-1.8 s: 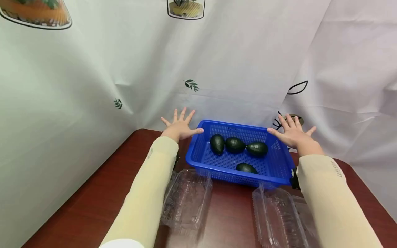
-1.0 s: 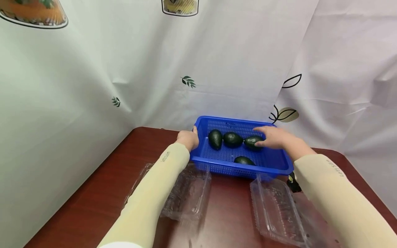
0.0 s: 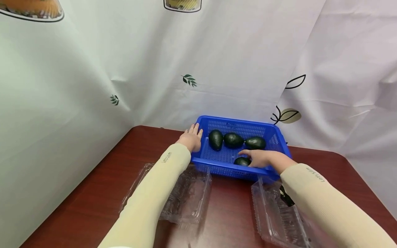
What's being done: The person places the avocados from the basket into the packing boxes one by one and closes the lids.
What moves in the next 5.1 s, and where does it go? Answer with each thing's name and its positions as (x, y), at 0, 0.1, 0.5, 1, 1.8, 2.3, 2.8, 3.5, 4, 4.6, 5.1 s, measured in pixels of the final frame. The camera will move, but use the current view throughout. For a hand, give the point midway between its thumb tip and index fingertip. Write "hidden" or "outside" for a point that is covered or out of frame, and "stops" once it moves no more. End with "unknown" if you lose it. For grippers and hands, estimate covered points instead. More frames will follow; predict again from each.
dark green avocado: (243, 162) (243, 162) (244, 161) (243, 160) (252, 150) (257, 142) (262, 140) (267, 144) (277, 148) (288, 154) (285, 163)
right hand: (240, 164) (239, 164) (240, 166) (240, 162) (246, 152) (252, 142) (256, 140) (265, 146) (274, 148) (285, 156) (282, 165)

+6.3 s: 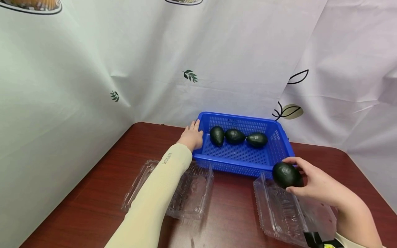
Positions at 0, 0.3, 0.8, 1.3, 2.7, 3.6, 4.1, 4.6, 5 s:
dark green avocado: (287, 176) (287, 178) (287, 181) (285, 182) (269, 193) stops
right hand: (284, 178) (284, 180) (283, 183) (281, 183) (264, 198) (263, 197) (266, 193) (268, 193) (270, 194)

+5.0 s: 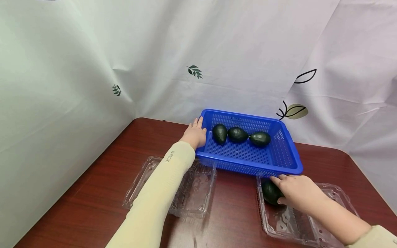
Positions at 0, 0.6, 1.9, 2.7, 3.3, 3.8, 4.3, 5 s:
dark green avocado: (260, 139) (260, 139) (260, 139) (258, 139) (256, 140) (258, 137) (264, 124) (274, 117)
right hand: (273, 195) (274, 191) (258, 125) (254, 142) (255, 143) (256, 140) (261, 128) (270, 120)

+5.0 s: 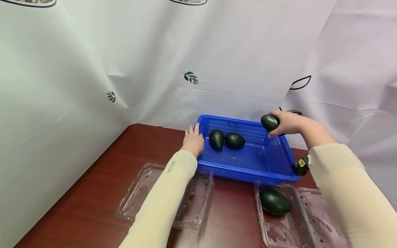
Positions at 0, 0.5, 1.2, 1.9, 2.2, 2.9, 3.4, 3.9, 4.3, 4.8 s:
dark green avocado: (270, 123) (274, 128) (276, 134) (280, 142) (281, 145) (281, 150) (283, 157) (283, 166) (283, 173) (285, 184)
right hand: (266, 126) (268, 132) (271, 138) (274, 148) (275, 150) (278, 156) (280, 164) (282, 172) (281, 179) (283, 190)

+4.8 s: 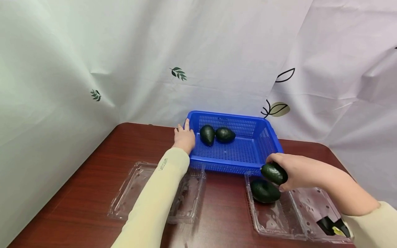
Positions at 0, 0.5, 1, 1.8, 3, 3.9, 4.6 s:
dark green avocado: (274, 174) (271, 184) (271, 188) (270, 202) (266, 212) (267, 213) (273, 218)
right hand: (272, 180) (270, 192) (271, 195) (270, 209) (268, 220) (267, 214) (280, 192)

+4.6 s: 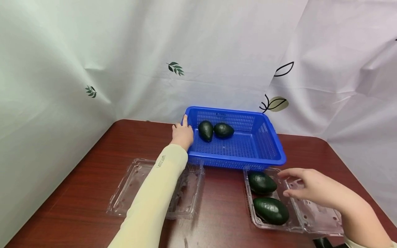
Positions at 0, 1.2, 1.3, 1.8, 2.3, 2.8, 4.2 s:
clear plastic clamshell box: (293, 202) (295, 202) (295, 202) (299, 202) (299, 202) (291, 205) (270, 205)
right hand: (279, 187) (344, 204) (341, 204) (346, 202) (350, 194) (321, 194) (261, 216)

